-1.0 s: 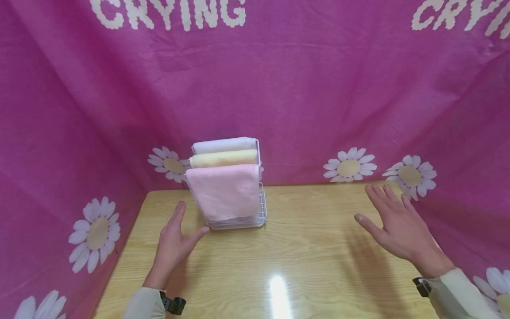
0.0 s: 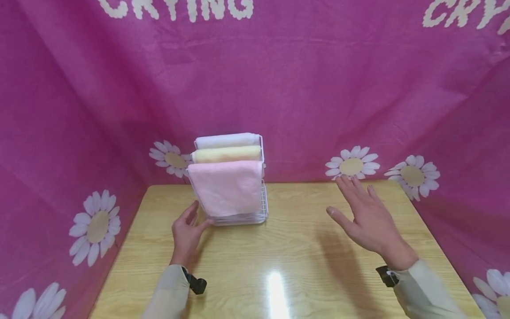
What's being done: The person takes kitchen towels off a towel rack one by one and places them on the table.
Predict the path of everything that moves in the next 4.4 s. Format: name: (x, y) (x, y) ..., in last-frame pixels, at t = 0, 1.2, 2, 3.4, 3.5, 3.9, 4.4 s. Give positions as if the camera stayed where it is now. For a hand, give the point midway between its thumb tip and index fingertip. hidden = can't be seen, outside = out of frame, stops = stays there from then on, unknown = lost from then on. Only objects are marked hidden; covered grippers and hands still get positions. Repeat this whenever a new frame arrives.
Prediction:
pink towel: (228, 186) (228, 186) (228, 186) (225, 187) (224, 187) (225, 182) (224, 173)
right hand: (332, 193) (281, 175) (245, 165) (227, 166) (226, 165) (226, 158) (225, 148)

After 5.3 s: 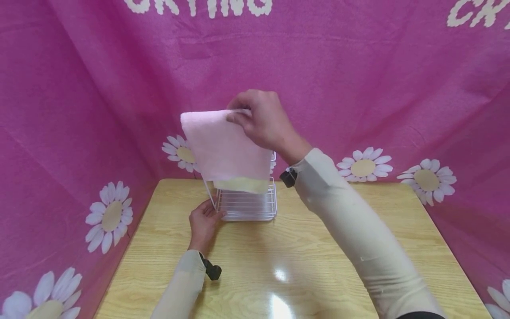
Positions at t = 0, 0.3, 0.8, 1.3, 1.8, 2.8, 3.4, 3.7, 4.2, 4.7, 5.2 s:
pink towel: (228, 146) (226, 144) (222, 139) (229, 161) (240, 186) (251, 214) (252, 221) (252, 223) (253, 219) (254, 221) (253, 227)
right hand: (232, 116) (230, 113) (230, 104) (236, 128) (248, 157) (259, 192) (259, 200) (259, 203) (260, 199) (261, 201) (261, 212)

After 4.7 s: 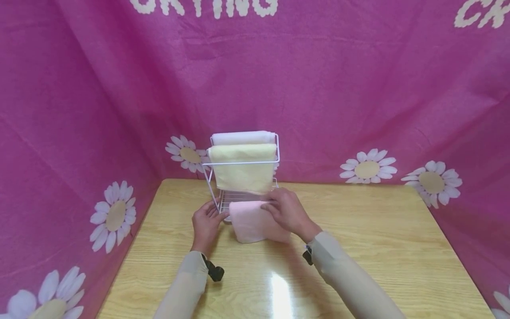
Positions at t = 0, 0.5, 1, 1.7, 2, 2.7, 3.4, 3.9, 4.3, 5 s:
pink towel: (257, 222) (256, 228) (253, 242) (257, 251) (259, 255) (261, 263) stops
right hand: (264, 202) (264, 213) (263, 231) (264, 255) (266, 266) (266, 283) (266, 285) (262, 264) (258, 232) (252, 188)

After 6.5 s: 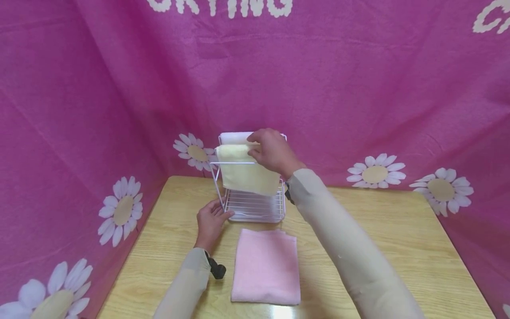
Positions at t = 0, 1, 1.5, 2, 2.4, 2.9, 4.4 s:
yellow towel: (249, 169) (248, 168) (248, 165) (247, 158) (247, 152) (246, 138) (286, 127)
right hand: (252, 147) (253, 147) (254, 141) (253, 132) (252, 126) (253, 110) (300, 91)

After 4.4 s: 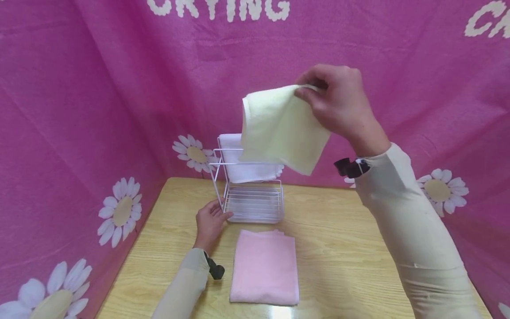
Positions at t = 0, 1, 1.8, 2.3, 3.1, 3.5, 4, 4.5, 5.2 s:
yellow towel: (284, 128) (328, 159) (335, 191) (336, 209) (332, 222) (331, 223) (329, 227) (328, 232) (326, 245)
right hand: (297, 92) (345, 128) (346, 168) (345, 186) (339, 201) (338, 204) (338, 212) (341, 223) (344, 244)

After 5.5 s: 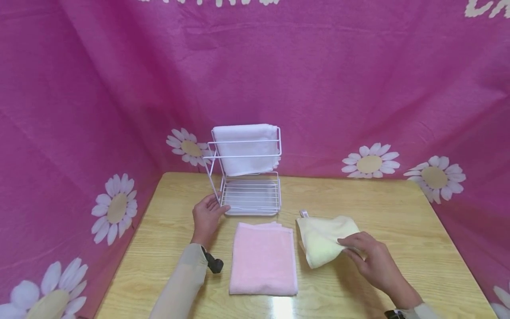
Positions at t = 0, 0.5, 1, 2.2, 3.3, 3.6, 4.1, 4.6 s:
yellow towel: (327, 239) (329, 247) (331, 254) (333, 258) stops
right hand: (340, 244) (341, 262) (340, 275) (336, 284) (317, 225) (310, 213) (301, 189) (289, 170)

